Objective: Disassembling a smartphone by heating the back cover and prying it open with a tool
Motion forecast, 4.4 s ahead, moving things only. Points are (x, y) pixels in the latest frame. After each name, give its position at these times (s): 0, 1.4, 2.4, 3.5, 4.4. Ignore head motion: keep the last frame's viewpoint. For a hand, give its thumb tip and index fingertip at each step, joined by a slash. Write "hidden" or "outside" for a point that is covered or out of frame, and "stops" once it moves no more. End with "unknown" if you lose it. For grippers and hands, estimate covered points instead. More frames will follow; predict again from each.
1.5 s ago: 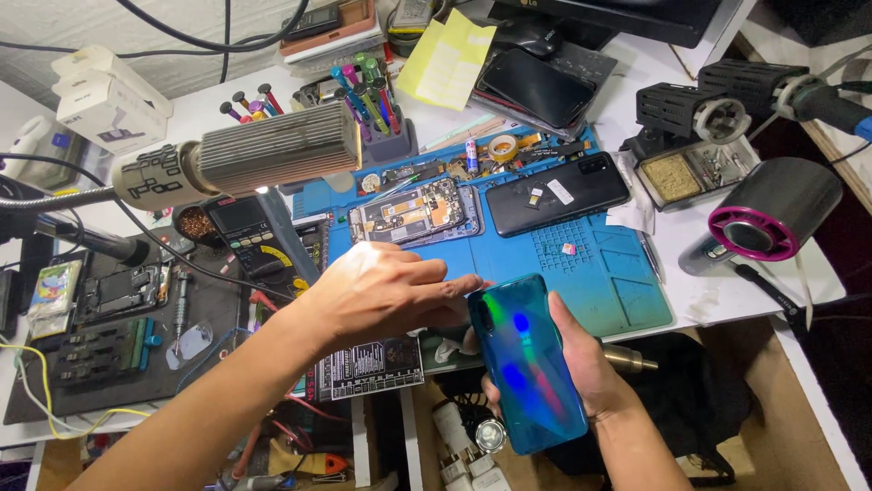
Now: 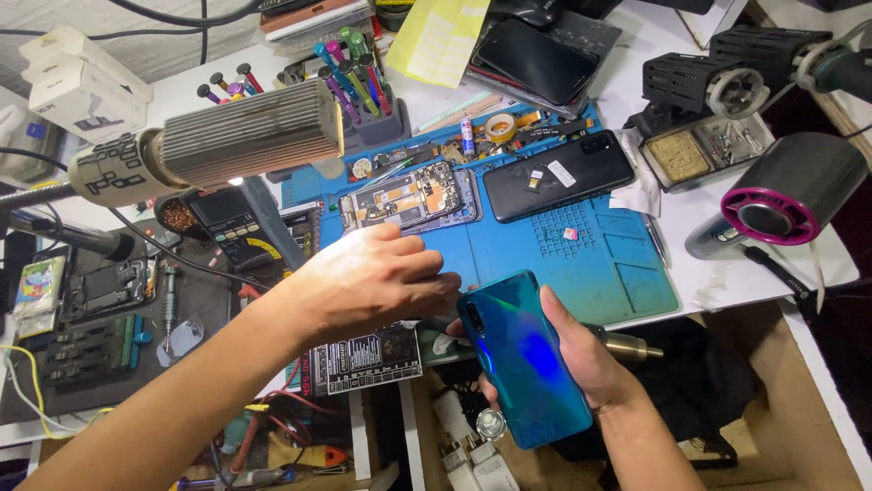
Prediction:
flat metal pry tool with red and white label: hidden hidden (393, 277) (400, 335) (403, 348)
left hand: (450, 311)/(445, 286) (457, 292)/(484, 265) (432, 293)/(448, 309) (435, 313)/(444, 305) (438, 318)/(451, 311)

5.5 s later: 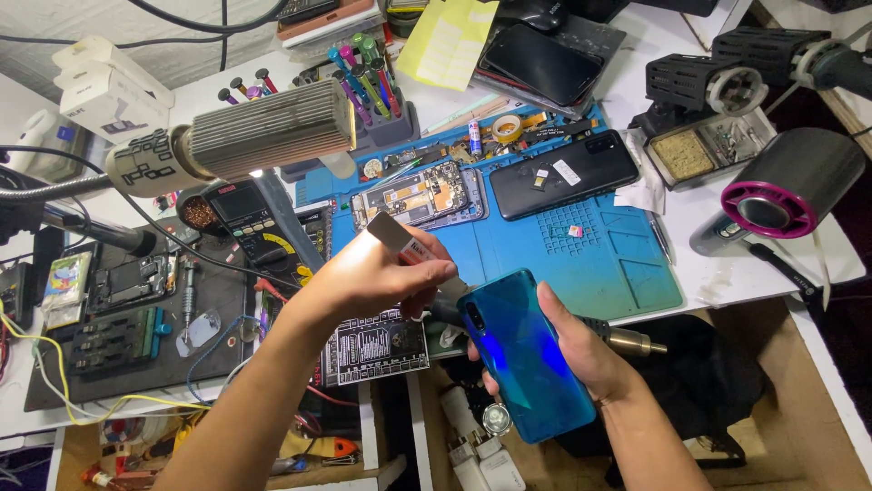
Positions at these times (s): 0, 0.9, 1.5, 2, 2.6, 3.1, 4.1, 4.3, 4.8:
teal iridescent smartphone: (526, 355) (526, 358) (525, 359) (528, 357) (528, 385) (617, 385) (541, 362) (543, 359) (505, 380)
flat metal pry tool with red and white label: (417, 254) (430, 249) (430, 246) (438, 239) (419, 269) (583, 241) (468, 219) (482, 210) (424, 250)
black hot air gun with metal nozzle: (602, 334) (602, 334) (602, 334) (602, 334) (534, 300) (400, 275) outside outside hidden
left hand: (455, 269)/(441, 288) (464, 278)/(424, 302) (468, 277)/(430, 309) (402, 277)/(413, 279) (477, 313)/(483, 282) (381, 323)/(377, 286) (30, 470)/outside (32, 474)/(67, 350) (242, 450)/(138, 395)
right hand: (542, 282)/(466, 320) (536, 283)/(468, 319) (534, 285)/(467, 330) (541, 280)/(464, 320) (538, 299)/(460, 359) (632, 303)/(563, 332) (560, 279)/(480, 309) (566, 280)/(485, 319) (513, 298)/(443, 347)

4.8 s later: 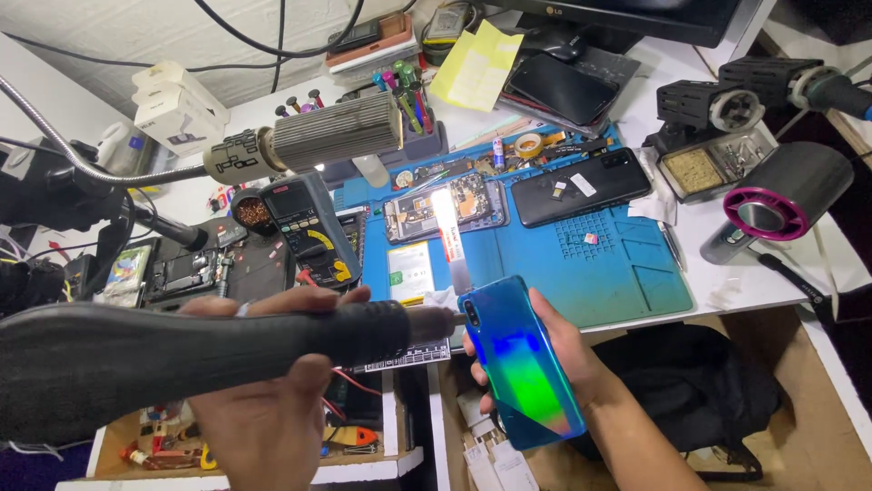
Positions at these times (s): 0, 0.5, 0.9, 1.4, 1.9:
teal iridescent smartphone: (520, 361) (501, 371) (499, 375) (500, 377) (506, 378)
flat metal pry tool with red and white label: (451, 241) (439, 250) (433, 251) (435, 253) (434, 245)
black hot air gun with metal nozzle: (232, 351) (332, 327) (346, 313) (320, 309) (364, 301)
left hand: (313, 357)/(234, 315) (433, 323)/(417, 294) (439, 315)/(426, 295) (446, 305)/(429, 286) (471, 306)/(453, 279)
right hand: (529, 287)/(464, 330) (515, 302)/(448, 349) (511, 306)/(445, 353) (514, 307)/(449, 361) (515, 309)/(447, 350)

